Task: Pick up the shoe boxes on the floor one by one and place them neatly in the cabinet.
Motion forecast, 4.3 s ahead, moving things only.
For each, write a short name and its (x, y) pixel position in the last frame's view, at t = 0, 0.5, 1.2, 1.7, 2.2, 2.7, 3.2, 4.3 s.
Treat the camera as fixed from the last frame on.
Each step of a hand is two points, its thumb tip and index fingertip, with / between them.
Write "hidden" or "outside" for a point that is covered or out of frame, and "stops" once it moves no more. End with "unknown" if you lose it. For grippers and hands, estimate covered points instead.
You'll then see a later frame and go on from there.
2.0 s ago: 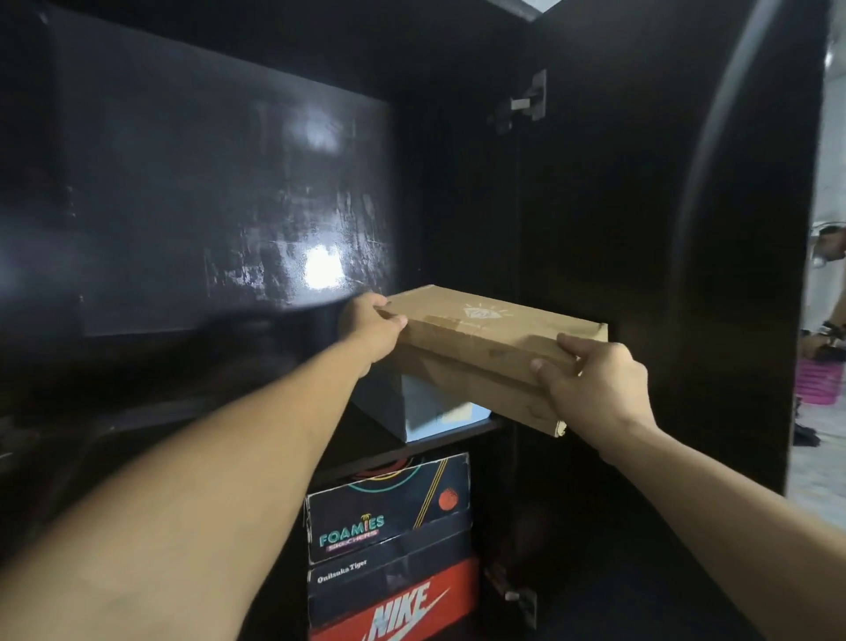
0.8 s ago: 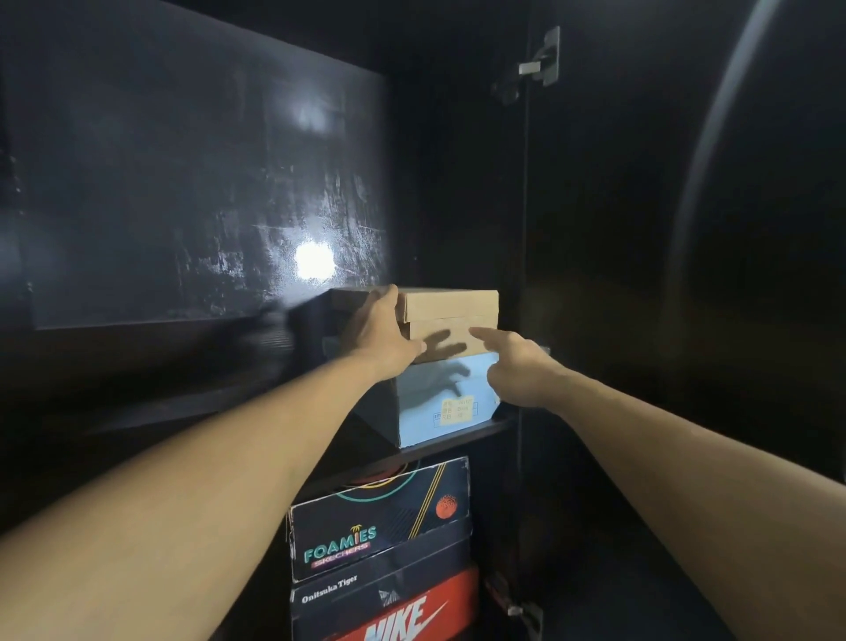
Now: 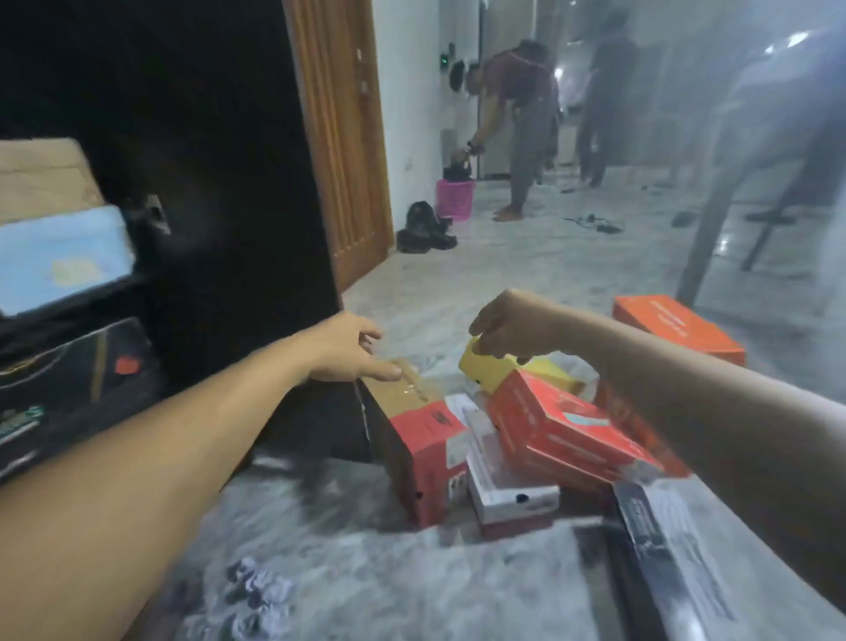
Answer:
black Skechers GoWalk shoe box: (668, 568) (668, 568) (663, 562) (638, 582) (567, 562) (440, 465) (252, 340) outside
left hand: (407, 376)/(383, 339) (604, 526)/(575, 494) (607, 575)/(581, 576) (566, 591)/(527, 563) (537, 579)/(492, 551) (396, 498)/(338, 446) (190, 378)/(122, 336) outside
right hand: (479, 348)/(474, 338) (679, 547)/(686, 524) (640, 556)/(706, 575) (695, 589)/(758, 572) (639, 602)/(653, 548) (508, 475)/(522, 427) (350, 348)/(374, 306) outside

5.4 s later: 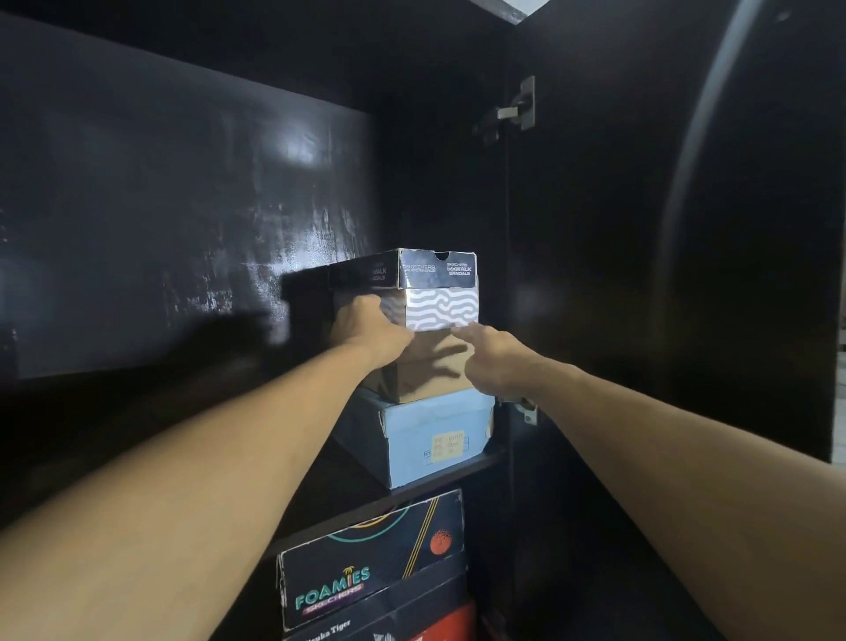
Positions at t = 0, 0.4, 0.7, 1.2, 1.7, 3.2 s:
left hand: (411, 333)/(392, 316) (529, 447)/(495, 411) outside unknown
right hand: (478, 359)/(457, 325) (661, 415)/(600, 399) outside unknown

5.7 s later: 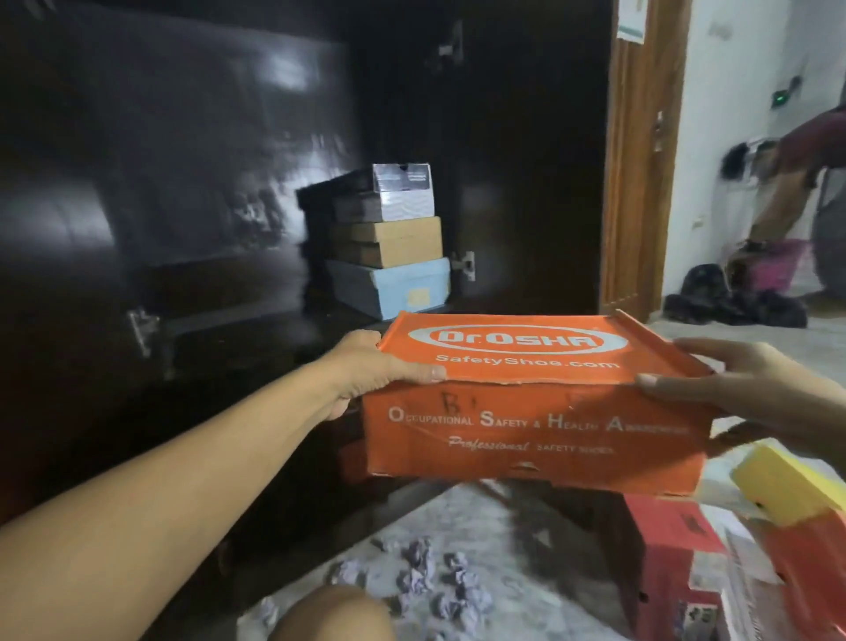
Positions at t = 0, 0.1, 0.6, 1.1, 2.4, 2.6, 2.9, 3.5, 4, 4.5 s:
orange Dr. OSHA shoe box: (535, 399) (479, 378) (301, 309) (284, 315) (257, 308) stops
red Skechers GoWalk 4 shoe box: (809, 571) (809, 571) (809, 571) (809, 571) (809, 571) (809, 571) (809, 571) (809, 571) outside outside
left hand: (450, 379)/(421, 361) (394, 365)/(369, 346) (255, 349)/(217, 319) (207, 313)/(197, 300) (288, 357)/(265, 310) (368, 363)/(351, 349) (528, 404)/(504, 393) (781, 597)/(760, 560) outside/(826, 574) outside
right hand: (643, 388)/(647, 349) (566, 357)/(584, 321) (383, 318)/(398, 287) (344, 281)/(375, 270) (376, 320)/(377, 297) (446, 334)/(449, 320) (619, 393)/(625, 380) outside outside outside

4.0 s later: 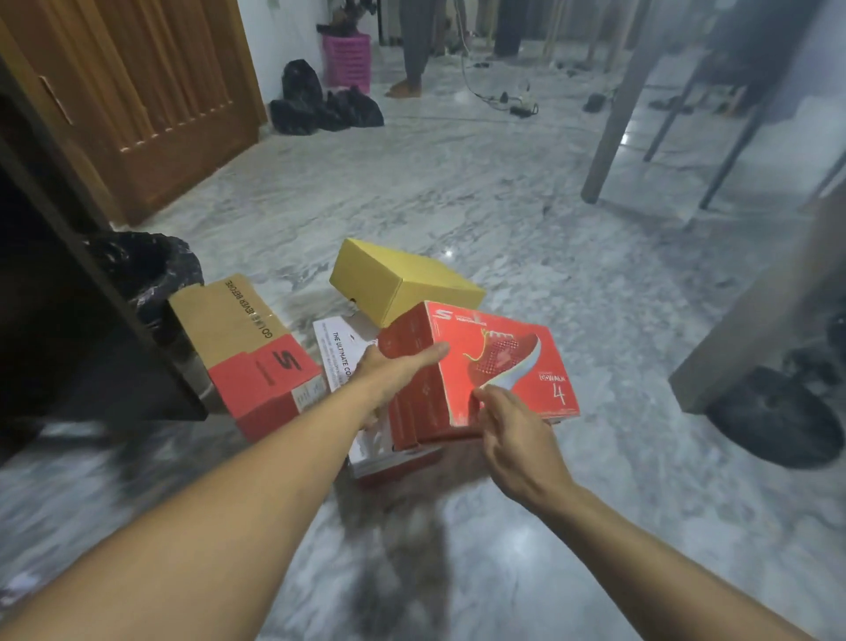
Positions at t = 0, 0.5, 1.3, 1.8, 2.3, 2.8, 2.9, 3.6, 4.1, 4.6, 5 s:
red Skechers GoWalk 4 shoe box: (476, 374) (558, 493) outside hidden hidden hidden hidden hidden hidden hidden hidden
left hand: (451, 342)/(388, 347) (441, 532)/(415, 403) (350, 511)/(386, 542) (100, 526)/(153, 531) unknown
right hand: (484, 413)/(472, 401) (620, 407)/(651, 418) (618, 483)/(612, 503) (495, 374)/(479, 351) unknown

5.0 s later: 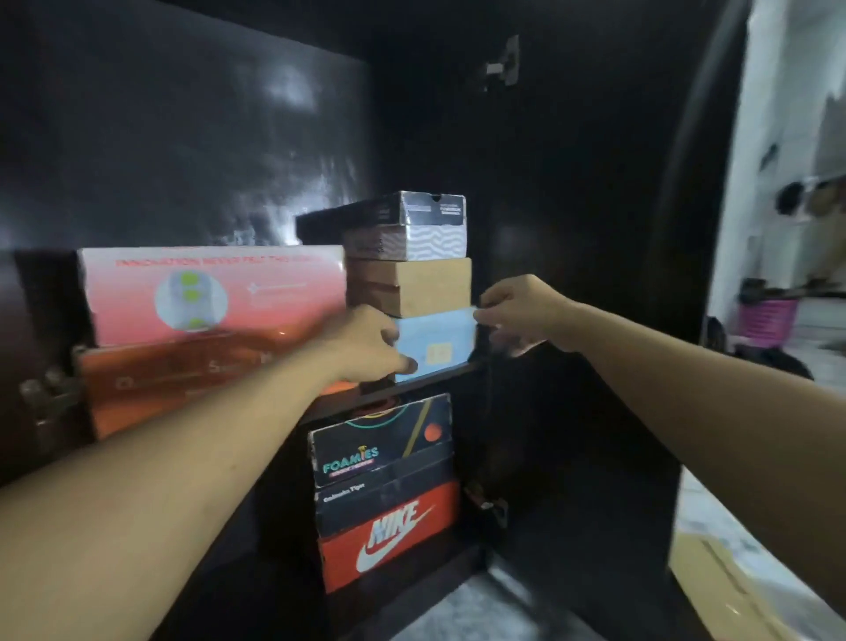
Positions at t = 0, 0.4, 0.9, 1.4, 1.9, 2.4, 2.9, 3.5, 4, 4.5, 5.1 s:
brown and red Skechers Performance shoe box: (720, 595) (720, 595) (720, 595) outside outside outside outside outside (469, 402) (265, 102) (202, 167)
left hand: (418, 370)/(400, 350) (719, 594)/(668, 538) outside outside outside outside outside outside/(512, 604) (358, 481)/(284, 345) (200, 117)/(78, 34) (139, 180)/(72, 123)
right hand: (477, 318)/(483, 311) (779, 527)/(783, 524) outside outside outside outside outside outside (609, 518)/(601, 345) (401, 190)/(431, 127) (302, 179)/(306, 158)

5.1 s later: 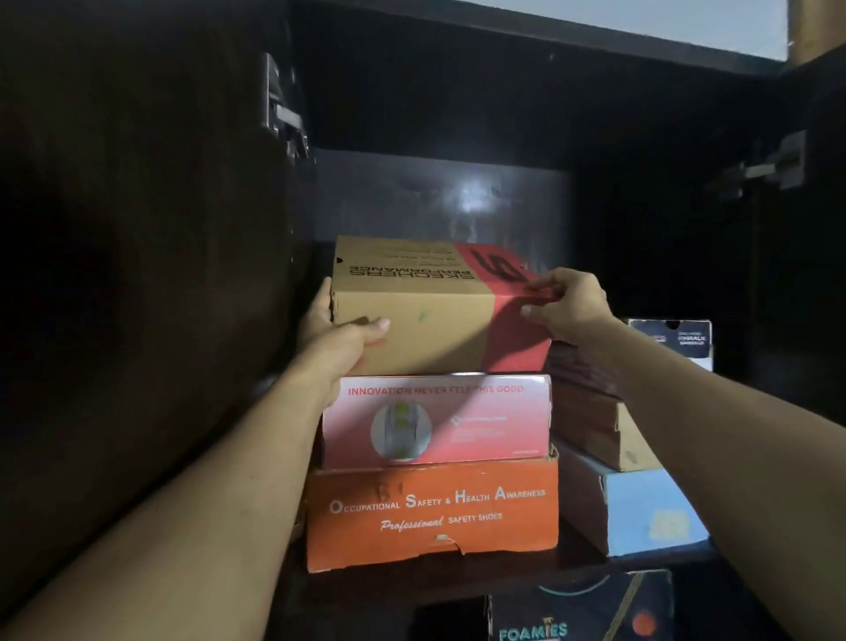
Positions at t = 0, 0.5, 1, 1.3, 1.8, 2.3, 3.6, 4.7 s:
brown and red Skechers Performance shoe box: (439, 311) (437, 331) (442, 344) stops
left hand: (388, 327)/(347, 278) (410, 336)/(350, 282) (578, 447)/(543, 393) outside unknown
right hand: (524, 312)/(529, 290) (519, 321)/(520, 282) (729, 459)/(733, 420) outside unknown

